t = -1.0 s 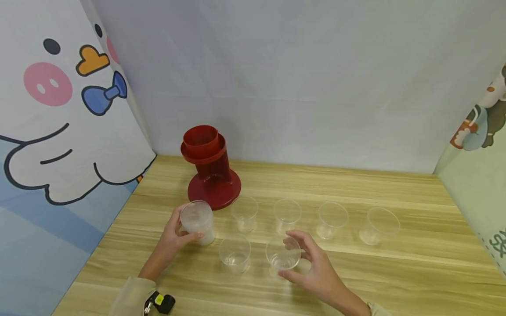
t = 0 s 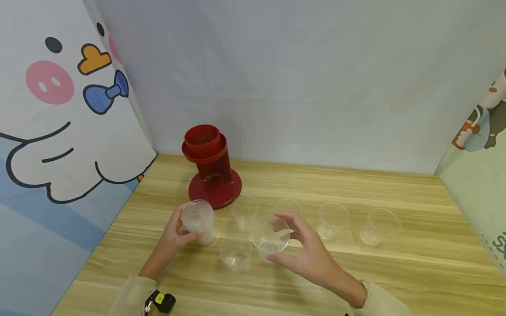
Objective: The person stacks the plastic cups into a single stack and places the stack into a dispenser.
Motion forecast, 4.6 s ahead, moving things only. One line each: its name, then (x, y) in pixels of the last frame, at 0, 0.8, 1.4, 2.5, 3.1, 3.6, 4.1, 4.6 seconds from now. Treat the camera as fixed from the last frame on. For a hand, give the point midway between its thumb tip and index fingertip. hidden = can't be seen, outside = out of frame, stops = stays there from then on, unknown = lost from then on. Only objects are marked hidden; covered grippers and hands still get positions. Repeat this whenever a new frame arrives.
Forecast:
clear plastic cup: (270, 238) (253, 229) (241, 222) (224, 205) (210, 199) (202, 193) (195, 196) (196, 208)
right hand: (266, 230) (249, 222) (238, 215) (222, 200) (209, 194) (201, 189) (193, 192) (195, 201)

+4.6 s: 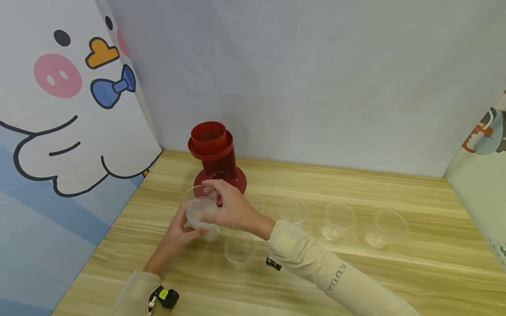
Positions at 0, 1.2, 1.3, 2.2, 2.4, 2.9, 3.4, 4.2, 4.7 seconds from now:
clear plastic cup: (201, 205) (200, 216) stops
right hand: (201, 198) (202, 206) (205, 205) (216, 224) (218, 228) (227, 235) (234, 239) (236, 243) (234, 244)

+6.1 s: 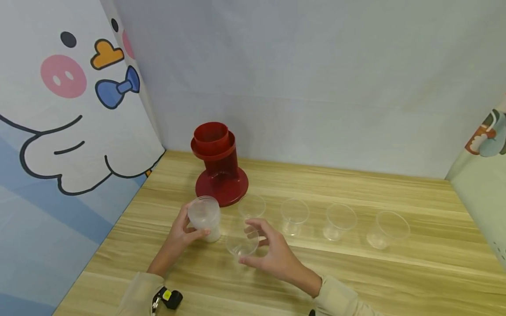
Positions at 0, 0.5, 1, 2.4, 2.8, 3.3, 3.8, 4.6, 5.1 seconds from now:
clear plastic cup: (242, 243) (241, 239) (238, 235) (235, 223) (230, 215) (224, 205) (219, 197) (204, 190) (199, 195)
right hand: (239, 235) (238, 233) (235, 228) (231, 214) (228, 208) (222, 199) (219, 191) (204, 185) (200, 190)

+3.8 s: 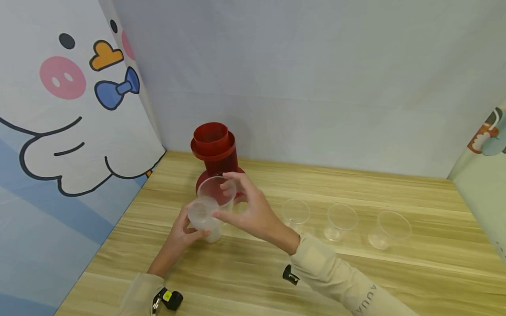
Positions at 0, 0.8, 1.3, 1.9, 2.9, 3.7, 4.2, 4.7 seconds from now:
clear plastic cup: (218, 197) (204, 191) (199, 196) (200, 203) (201, 212) (203, 215) stops
right hand: (218, 192) (203, 186) (199, 191) (200, 196) (200, 204) (204, 207) (210, 204) (218, 198)

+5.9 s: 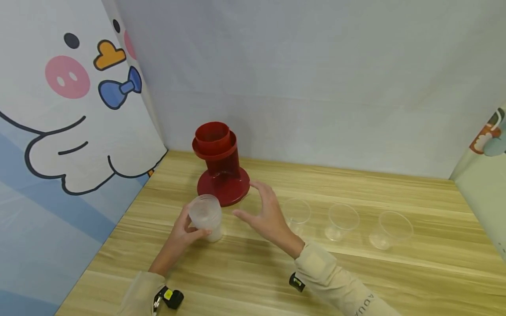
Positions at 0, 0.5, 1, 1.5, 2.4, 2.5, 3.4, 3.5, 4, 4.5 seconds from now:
clear plastic cup: (251, 209) (251, 209) (251, 209) (254, 212) (253, 209) (253, 209) (250, 204) (249, 203) (245, 200) (239, 196)
right hand: (239, 194) (243, 198) (247, 201) (249, 202) (247, 201) (247, 201) (243, 196) (242, 196) (237, 193) (233, 189)

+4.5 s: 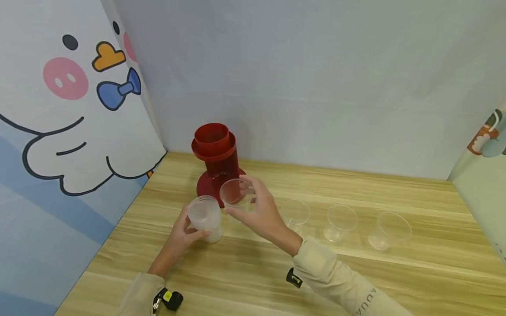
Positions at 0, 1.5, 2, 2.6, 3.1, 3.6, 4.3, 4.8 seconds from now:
clear plastic cup: (236, 197) (214, 188) (205, 188) (203, 191) (203, 197) (202, 205) (204, 213) (204, 215)
right hand: (231, 190) (207, 184) (200, 184) (198, 187) (199, 190) (199, 197) (200, 204) (204, 207)

